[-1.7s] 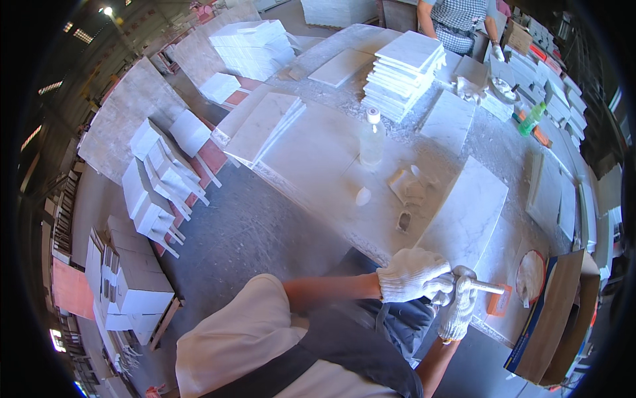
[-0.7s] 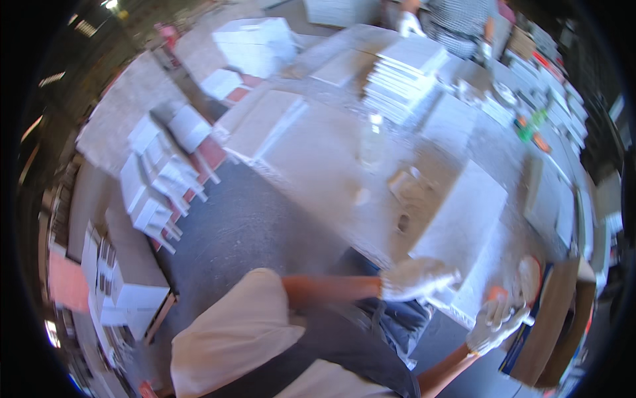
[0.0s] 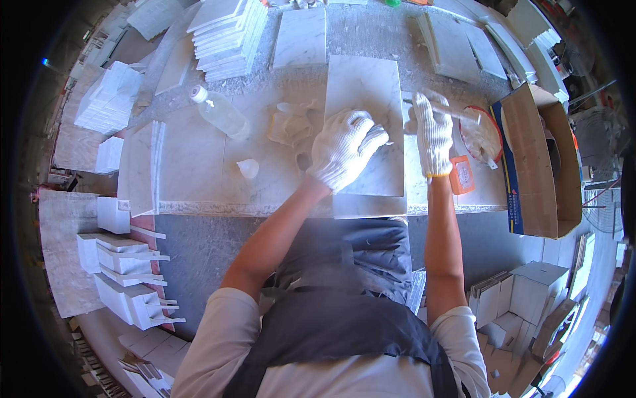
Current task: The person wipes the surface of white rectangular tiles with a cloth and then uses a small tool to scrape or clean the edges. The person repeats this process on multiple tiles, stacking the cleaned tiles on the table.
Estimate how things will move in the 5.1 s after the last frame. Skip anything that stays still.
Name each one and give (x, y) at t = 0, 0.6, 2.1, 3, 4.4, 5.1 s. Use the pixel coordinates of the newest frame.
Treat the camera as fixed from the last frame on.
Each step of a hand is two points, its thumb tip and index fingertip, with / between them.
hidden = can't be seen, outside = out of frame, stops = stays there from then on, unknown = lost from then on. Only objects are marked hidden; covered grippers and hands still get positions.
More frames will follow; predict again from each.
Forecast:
slim metal scraper knife: (445, 110) (423, 83) (427, 129) (450, 109) (423, 139) (423, 139)
left hand: (383, 141)/(371, 128) (382, 137)/(373, 126) (377, 137)/(371, 126) (388, 138)/(378, 114) (375, 130)/(368, 107) (376, 132)/(367, 109)
right hand: (417, 97)/(415, 97) (399, 75)/(397, 85) (408, 116)/(392, 117) (420, 108)/(417, 115) (387, 97)/(389, 83) (391, 94)/(391, 78)

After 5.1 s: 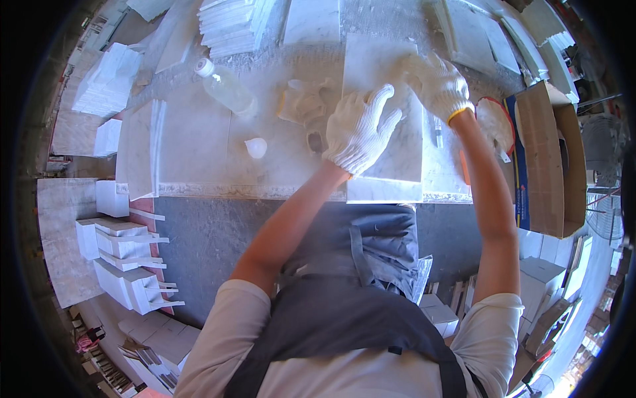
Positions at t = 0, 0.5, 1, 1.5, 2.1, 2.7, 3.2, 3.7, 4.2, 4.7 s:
clear plastic bottle with white cap: (229, 90) (229, 90) (229, 90) (229, 90) (229, 90) (230, 87) (328, 43) (379, 45) (382, 47) (263, 39)
left hand: (394, 115)/(387, 91) (393, 115)/(390, 92) (392, 115)/(388, 94) (394, 114)/(385, 92) (354, 152)/(347, 137) (251, 97)/(215, 91) (308, 63)/(312, 24) (358, 35)/(385, 24) (357, 41)/(382, 25) (278, 56)/(252, 33)
right hand: (408, 77)/(409, 61) (401, 71)/(400, 55) (411, 117)/(410, 90) (395, 97)/(392, 77) (391, 93)/(388, 72) (360, 122)/(359, 91) (355, 119)/(356, 95) (357, 115)/(358, 96) (363, 113)/(363, 102) (360, 115)/(359, 97)

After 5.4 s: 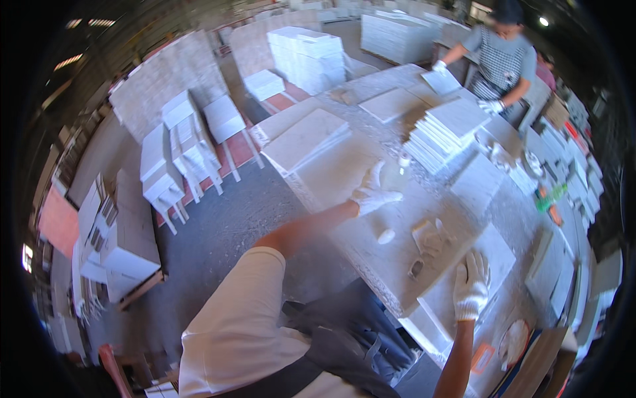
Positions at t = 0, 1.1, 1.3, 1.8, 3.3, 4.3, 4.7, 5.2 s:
white glove rag with yellow cuff: (431, 237) (448, 218) (462, 233) (471, 270) (489, 268) (424, 221) stops
left hand: (396, 193)/(381, 165) (451, 213)/(447, 211) (465, 235)/(462, 230) (477, 276)/(486, 268) (471, 300)/(473, 293) (458, 317)/(459, 316) (418, 298)/(427, 290) (425, 291)/(428, 272)
right hand: (464, 269)/(471, 256) (460, 265)/(483, 250) (458, 266)/(486, 251) (473, 286)/(490, 275) (494, 275)/(497, 273) (471, 286)/(481, 271) (435, 354)/(447, 343) (440, 342)/(457, 336)

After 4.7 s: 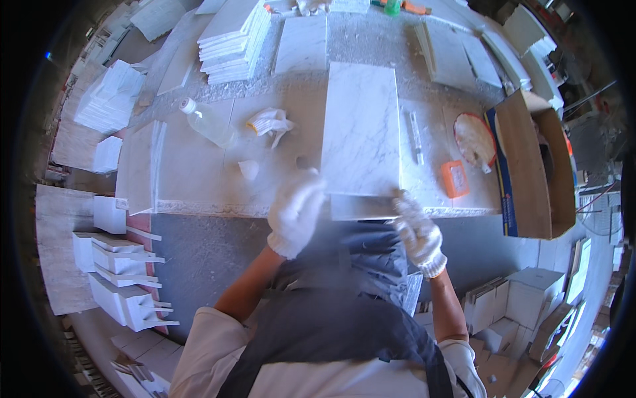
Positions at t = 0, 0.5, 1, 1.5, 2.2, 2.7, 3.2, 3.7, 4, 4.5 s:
white rectangular marble tile: (362, 125) (362, 125) (362, 125) (362, 125) (355, 127) (355, 127) (365, 125) (374, 131) (372, 131) (377, 131)
left hand: (321, 195)/(320, 181) (326, 179)/(313, 160) (362, 163)/(359, 134) (348, 187)/(348, 177) (329, 149)/(308, 142) (318, 143)/(318, 143) (322, 136)/(324, 134) (347, 157)/(345, 160) (346, 151)/(347, 159) (230, 154)/(238, 142)
right hand: (399, 220)/(400, 201) (391, 207)/(404, 187) (384, 206)/(403, 183) (383, 209)/(403, 185) (368, 211)/(389, 188) (373, 215)/(391, 192) (381, 217)/(365, 201) (389, 181)/(383, 164) (441, 176)/(398, 159) (407, 174)/(400, 155)

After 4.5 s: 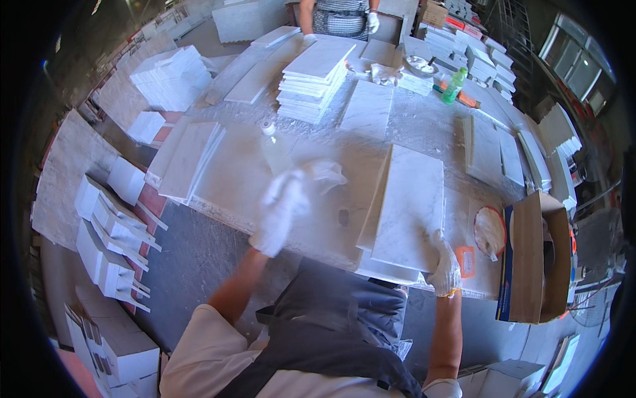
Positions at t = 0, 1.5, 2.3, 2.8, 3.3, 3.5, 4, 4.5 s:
white rectangular marble tile: (411, 207) (329, 56) (347, 69) (345, 68) (360, 78) (370, 85) (372, 105) (375, 102)
left hand: (295, 186)/(302, 178) (265, 188)/(256, 177) (264, 189)/(256, 179) (263, 191)/(256, 180) (250, 183)/(246, 174) (247, 112)/(247, 101) (322, 63)/(316, 55) (335, 75)/(332, 63)
right hand: (427, 250)/(425, 232) (339, 55)/(338, 56) (359, 74)/(359, 75) (357, 72)/(354, 75) (369, 98)/(374, 89) (387, 98)/(385, 99) (391, 122)/(389, 126) (392, 121)/(390, 122)

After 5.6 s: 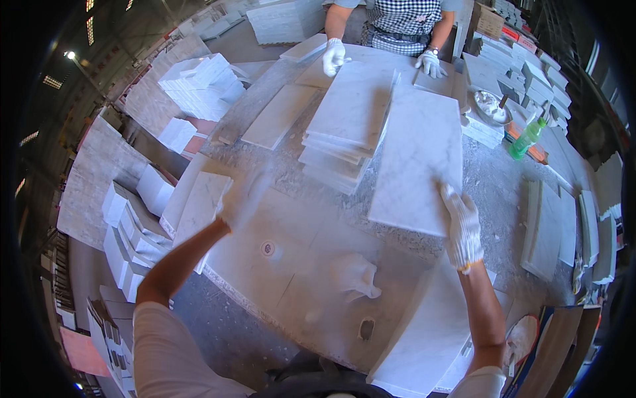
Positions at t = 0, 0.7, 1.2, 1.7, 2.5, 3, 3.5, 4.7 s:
white rectangular marble tile: (418, 159) (382, 109) (360, 95) (355, 109) (355, 109) hidden hidden hidden
left hand: (265, 186)/(269, 166) (262, 251)/(255, 238) (261, 251)/(254, 238) (261, 248)/(255, 236) (242, 282)/(244, 269) (262, 345)/(262, 329) (315, 362)/(324, 352) (341, 375)/(348, 367)
right hand: (443, 190)/(441, 184) (406, 126)/(405, 123) (380, 100)/(377, 105) (417, 115)/(422, 100) (368, 380)/(379, 348) (452, 260)/(466, 231) outside/(351, 381) (395, 374)/(412, 354)

